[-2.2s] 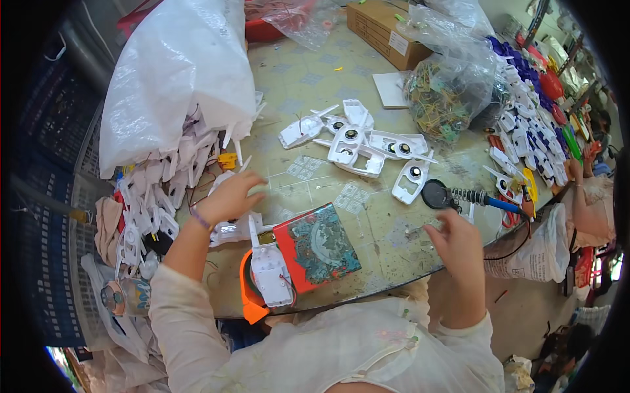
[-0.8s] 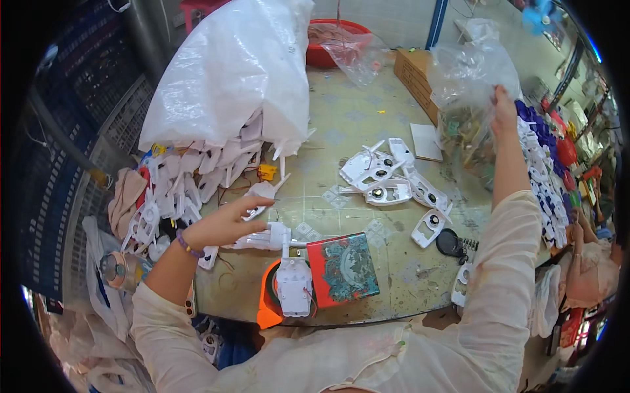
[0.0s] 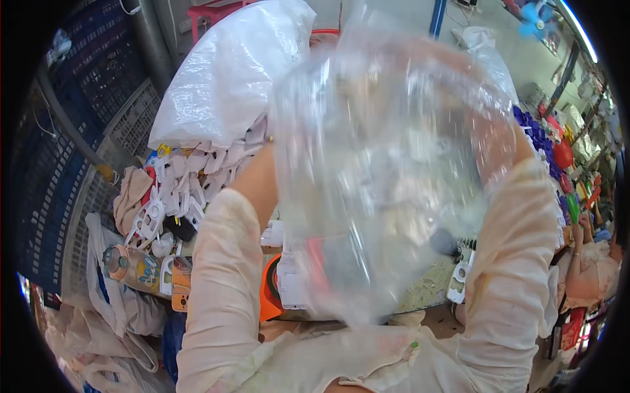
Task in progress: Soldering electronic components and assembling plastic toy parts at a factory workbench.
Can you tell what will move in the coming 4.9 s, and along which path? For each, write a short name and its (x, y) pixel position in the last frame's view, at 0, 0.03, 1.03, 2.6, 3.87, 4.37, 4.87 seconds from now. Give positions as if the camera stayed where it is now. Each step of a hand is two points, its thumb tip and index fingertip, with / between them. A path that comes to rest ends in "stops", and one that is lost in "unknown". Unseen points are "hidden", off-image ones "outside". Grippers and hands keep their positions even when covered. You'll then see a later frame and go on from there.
clear plastic bag: (384, 177) (389, 185) (326, 169) (345, 140) (325, 133) (507, 98) (566, 98)
bunch of circuit boards with yellow wires: hidden hidden (323, 155) (342, 168) (324, 198) (330, 200) (330, 200)
left hand: (325, 131)/(324, 114) (323, 116)/(321, 105) (337, 66)/(337, 74) (269, 81)/(265, 81) (303, 187)/(271, 136) (292, 191)/(254, 144) (255, 218)/(243, 185)
right hand: (378, 76)/(368, 74) (367, 96)/(359, 94) (367, 125)/(364, 134) (402, 61)/(408, 73) outside unknown

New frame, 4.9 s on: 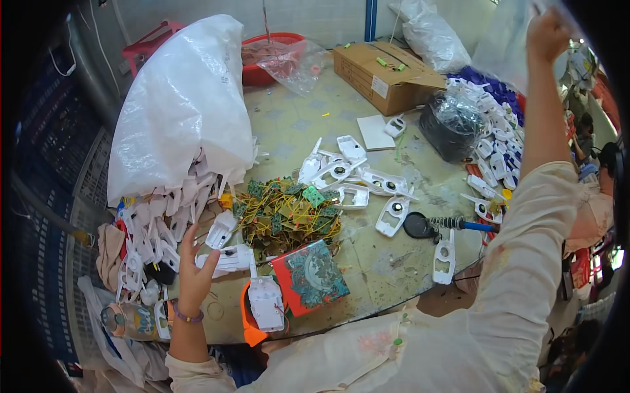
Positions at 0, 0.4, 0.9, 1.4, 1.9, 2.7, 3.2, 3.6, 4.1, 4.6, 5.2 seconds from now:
clear plastic bag: (517, 44) (390, 22) (213, 89) (104, 178) (108, 245) (97, 211) (100, 243) stops
white toy shell with speaker: (393, 215) (393, 215) (393, 215) (393, 215) (393, 215) (393, 215) (393, 215) (393, 215) (393, 215) (376, 240) (350, 265)
left hand: (216, 253)/(196, 224) (256, 263)/(213, 193) (217, 123)/(212, 108) (50, 191)/(47, 179) (99, 285)/(88, 269) (103, 226)/(102, 224) (254, 328)/(251, 306) (282, 325)/(273, 297) (290, 308)/(289, 303) (286, 305)/(283, 300) (270, 302)/(264, 288)

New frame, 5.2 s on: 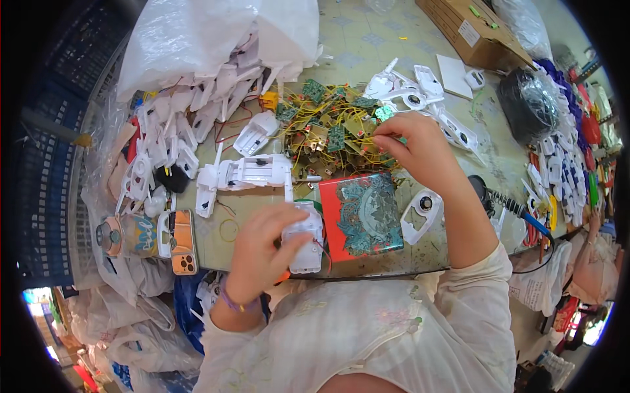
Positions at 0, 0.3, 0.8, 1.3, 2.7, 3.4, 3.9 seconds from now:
single green circuit board: hidden (384, 112) (401, 127) (401, 172) (352, 220) (364, 232) (354, 229)
white toy body with red wires: (303, 238) (303, 238) (303, 238) (303, 238) (306, 231) (303, 223) (305, 220)
red and teal box: (360, 216) (360, 216) (360, 216) (360, 216) (360, 216) (360, 216) (357, 204)
left hand: (305, 236)/(303, 217) (345, 157)/(353, 135) (386, 153)/(382, 123) (337, 187)/(339, 155) (322, 250)/(325, 237) (333, 249)/(332, 239) (337, 247)/(340, 240)
right hand: (378, 144)/(381, 139) (383, 119)/(390, 100) (409, 118)/(411, 105) (407, 178)/(410, 156) (348, 246)/(350, 240) (367, 239)/(376, 222) (361, 233)/(356, 212)

